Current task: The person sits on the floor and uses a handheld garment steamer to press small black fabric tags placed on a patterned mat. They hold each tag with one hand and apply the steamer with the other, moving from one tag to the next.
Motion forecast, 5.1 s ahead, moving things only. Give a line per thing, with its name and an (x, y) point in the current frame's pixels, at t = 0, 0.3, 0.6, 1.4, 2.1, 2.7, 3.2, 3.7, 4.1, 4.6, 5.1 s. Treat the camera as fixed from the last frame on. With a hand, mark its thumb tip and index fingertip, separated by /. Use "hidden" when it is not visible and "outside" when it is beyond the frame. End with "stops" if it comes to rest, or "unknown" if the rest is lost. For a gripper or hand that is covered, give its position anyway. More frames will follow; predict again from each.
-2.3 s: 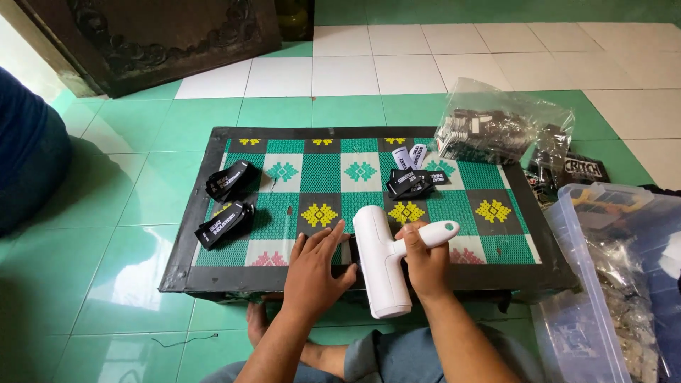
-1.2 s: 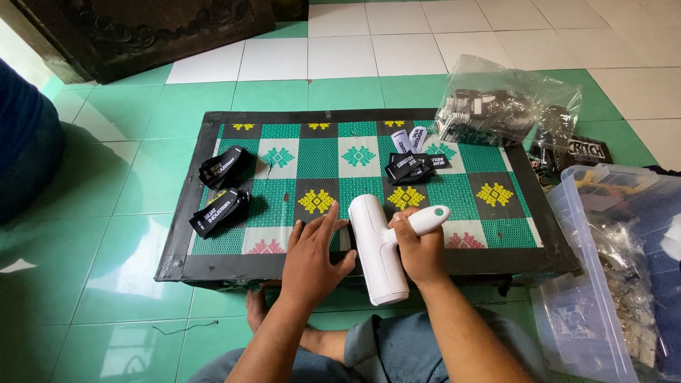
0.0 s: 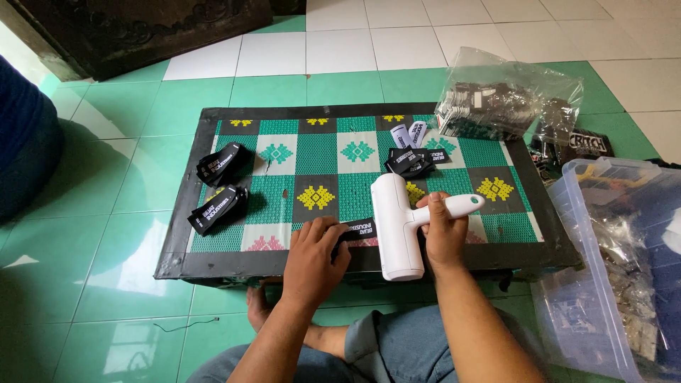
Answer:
white T-shaped handheld steamer: (405, 223) (392, 223) (381, 233) (381, 235) (389, 236) (404, 228) (402, 228) (381, 237) (384, 235) (409, 220) (409, 221)
black fabric tag with white reverse: (356, 230) (352, 230) (347, 234) (347, 233) (350, 230) (355, 233) (350, 231) (344, 233) (347, 232) (368, 274) (332, 227)
left hand: (344, 244)/(346, 231) (344, 248)/(351, 236) (338, 246)/(348, 237) (336, 245)/(347, 237) (338, 247)/(350, 239) (339, 243)/(347, 225) (345, 243)/(347, 219) (347, 248)/(336, 200) (348, 246)/(340, 206) (358, 266)/(366, 266) (317, 234)/(323, 209)
right hand: (434, 193)/(420, 206) (425, 194)/(409, 206) (394, 205)/(389, 218) (397, 205)/(392, 219) (400, 204)/(395, 216) (427, 198)/(416, 210) (424, 200)/(412, 211) (400, 208)/(391, 221) (397, 208)/(393, 221) (439, 193)/(425, 203) (438, 191)/(423, 202)

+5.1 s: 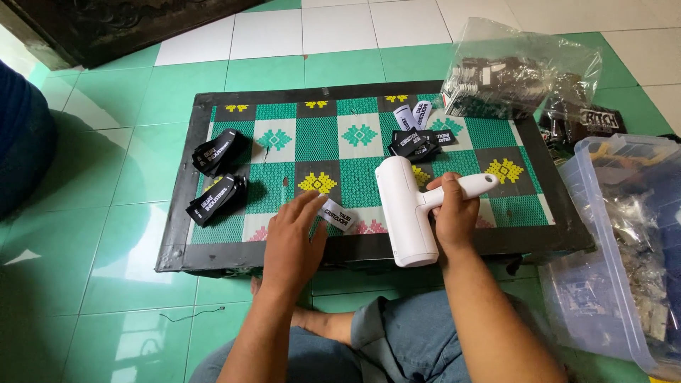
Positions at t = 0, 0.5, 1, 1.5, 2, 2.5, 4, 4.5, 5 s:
white T-shaped handheld steamer: (415, 207) (412, 208) (382, 216) (402, 213) (392, 225) (389, 230) (407, 218) (400, 217) (399, 216)
black fabric tag with white reverse: (335, 216) (352, 209) (347, 217) (354, 211) (346, 214) (344, 218) (355, 208) (361, 208) (361, 210)
left hand: (319, 224)/(325, 198) (340, 232)/(344, 223) (351, 232)/(353, 224) (349, 230)/(349, 223) (344, 230)/(346, 221) (338, 232)/(347, 222) (342, 233)/(350, 217) (351, 235)/(357, 224) (348, 216)/(350, 181)
right hand: (445, 176)/(429, 188) (445, 178)/(429, 191) (402, 183)/(390, 197) (418, 179)/(411, 196) (402, 191)/(397, 207) (401, 195)/(395, 211) (431, 183)/(418, 197) (419, 186)/(409, 199) (419, 186)/(408, 199)

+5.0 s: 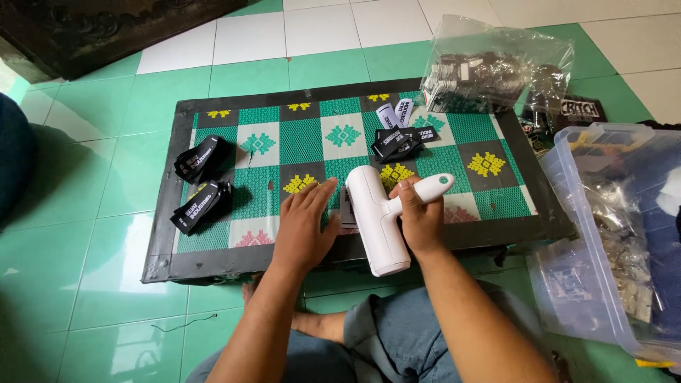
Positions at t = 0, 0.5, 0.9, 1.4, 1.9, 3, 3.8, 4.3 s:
black fabric tag with white reverse: (347, 210) (342, 213) (337, 221) (337, 219) (335, 219) (345, 222) (336, 222) (336, 222)
left hand: (334, 216)/(335, 181) (341, 226)/(334, 176) (344, 232)/(336, 187) stops
right hand: (403, 183)/(393, 196) (403, 184)/(394, 198) (394, 184)/(385, 198) (395, 181)/(386, 197) (389, 183)/(381, 198) (401, 180)/(393, 192) (390, 186)/(384, 202) (394, 187)/(385, 201)

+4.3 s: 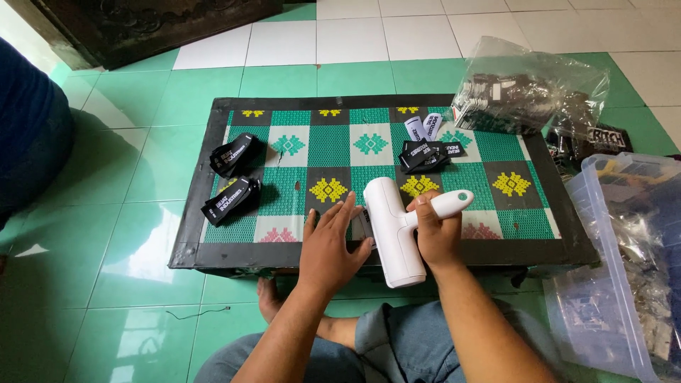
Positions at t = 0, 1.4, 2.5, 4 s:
white T-shaped handheld steamer: (402, 227) (415, 215) (405, 227) (439, 214)
black fabric tag with white reverse: (362, 227) (377, 227) (363, 219) (385, 240)
left hand: (368, 241)/(353, 193) (372, 242)/(372, 226) (363, 236)/(360, 220) (358, 235)/(357, 217)
right hand: (422, 198)/(411, 211) (455, 188)/(433, 199) (431, 199)/(419, 211) (482, 189)/(463, 200)

